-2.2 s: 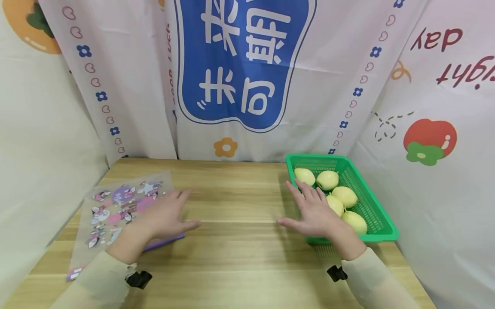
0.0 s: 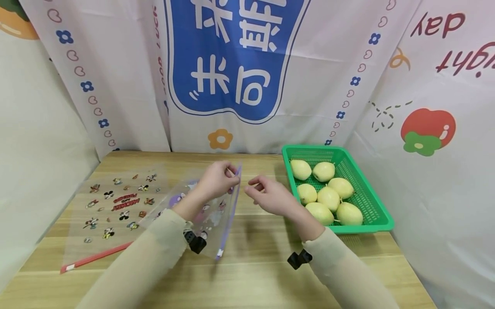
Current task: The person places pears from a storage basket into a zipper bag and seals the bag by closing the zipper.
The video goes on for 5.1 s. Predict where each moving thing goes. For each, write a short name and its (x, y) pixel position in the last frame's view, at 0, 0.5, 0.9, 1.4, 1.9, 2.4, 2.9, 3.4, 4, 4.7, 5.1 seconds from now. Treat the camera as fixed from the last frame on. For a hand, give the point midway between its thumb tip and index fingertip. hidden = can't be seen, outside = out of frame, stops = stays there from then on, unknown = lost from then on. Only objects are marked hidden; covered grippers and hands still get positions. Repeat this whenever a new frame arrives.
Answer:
clear cartoon bag with purple zipper: (207, 215) (219, 209) (221, 207) (215, 189) (219, 196) (231, 194) (238, 194) stops
pale yellow pear: (329, 198) (329, 198) (329, 198) (329, 198) (329, 198) (329, 198) (329, 198) (329, 198) (329, 203) (328, 196) (319, 168)
left hand: (230, 177) (239, 182) (227, 178) (209, 162) (222, 166) (234, 165) (239, 167) stops
right hand: (240, 186) (239, 188) (242, 186) (252, 185) (251, 180) (260, 176) (298, 170) (315, 184) (317, 199) (319, 194) (313, 160)

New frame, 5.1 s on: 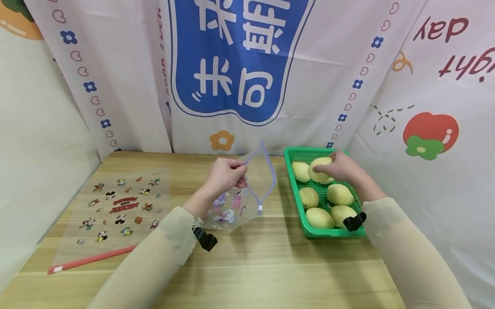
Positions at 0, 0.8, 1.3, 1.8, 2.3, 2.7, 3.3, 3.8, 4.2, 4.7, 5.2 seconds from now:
pale yellow pear: (322, 170) (266, 162) (259, 171) (251, 189) (242, 191) stops
pale yellow pear: (340, 195) (340, 195) (340, 195) (340, 195) (340, 195) (340, 195) (340, 195) (333, 200) (332, 200) (326, 177) (316, 160)
right hand: (315, 162) (257, 159) (249, 171) (250, 172) (271, 158) (301, 156) (320, 179) (320, 196) (321, 195) (318, 172) (300, 156)

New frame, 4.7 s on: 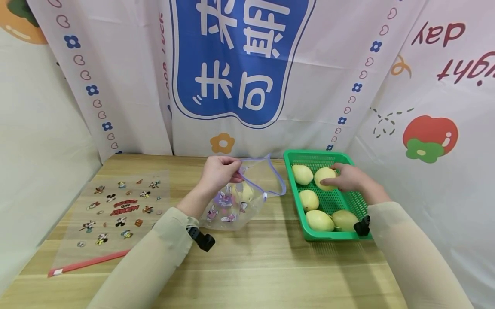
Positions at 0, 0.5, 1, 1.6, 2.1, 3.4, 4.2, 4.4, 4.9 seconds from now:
pale yellow pear: (241, 193) (242, 193) (242, 193) (242, 192) (240, 193) (228, 195) stops
pale yellow pear: (326, 179) (310, 161) (285, 164) (268, 173) (269, 175) (252, 202) stops
right hand: (318, 175) (300, 158) (275, 162) (257, 173) (259, 172) (302, 166) (296, 188) (295, 190) (297, 199)

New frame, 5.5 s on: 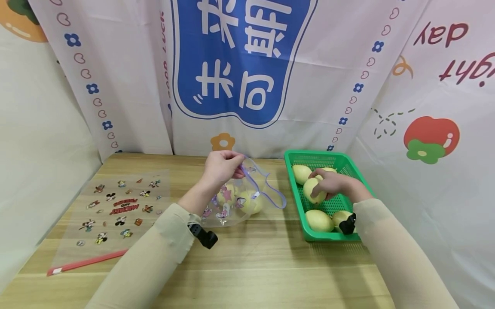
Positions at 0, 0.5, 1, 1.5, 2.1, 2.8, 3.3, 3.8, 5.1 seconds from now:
pale yellow pear: (315, 191) (319, 180) (315, 157) (290, 155) (262, 171) (258, 167) (237, 212) (233, 214) (233, 216)
pale yellow pear: (328, 172) (328, 172) (328, 172) (328, 172) (328, 172) (328, 172) (328, 172) (328, 172) (331, 187)
right hand: (303, 187) (311, 172) (309, 152) (283, 151) (257, 165) (251, 167) (253, 162) (280, 152) (317, 179)

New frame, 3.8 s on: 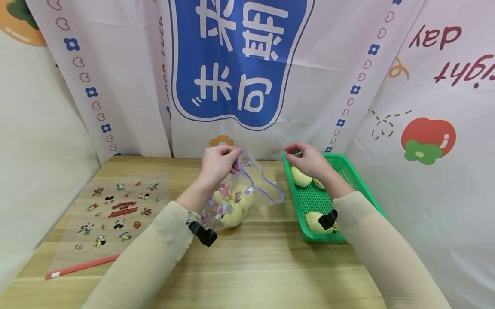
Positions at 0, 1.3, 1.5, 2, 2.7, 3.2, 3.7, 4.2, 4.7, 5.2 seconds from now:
pale yellow pear: (319, 183) (328, 188) (331, 193) (329, 182) (281, 165) (262, 172) (254, 171) (250, 175) (242, 194) (238, 198)
right hand: (279, 153) (315, 181) (315, 184) (316, 175) (270, 157) (251, 166) (244, 170) (238, 174) (235, 167) (246, 165)

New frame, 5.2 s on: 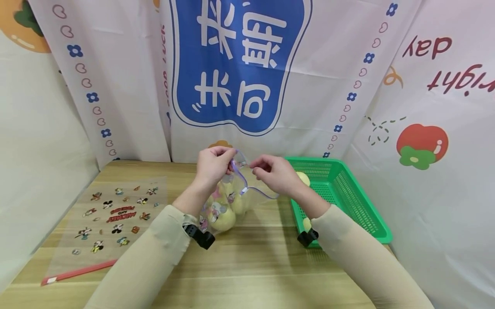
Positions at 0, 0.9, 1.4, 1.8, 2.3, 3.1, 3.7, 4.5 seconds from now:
left hand: (230, 152) (225, 150) (212, 152) (205, 147) (224, 146) (219, 148) (190, 154) (193, 153)
right hand: (246, 169) (244, 180) (252, 165) (256, 166) (256, 169) (262, 178) (278, 168) (277, 171)

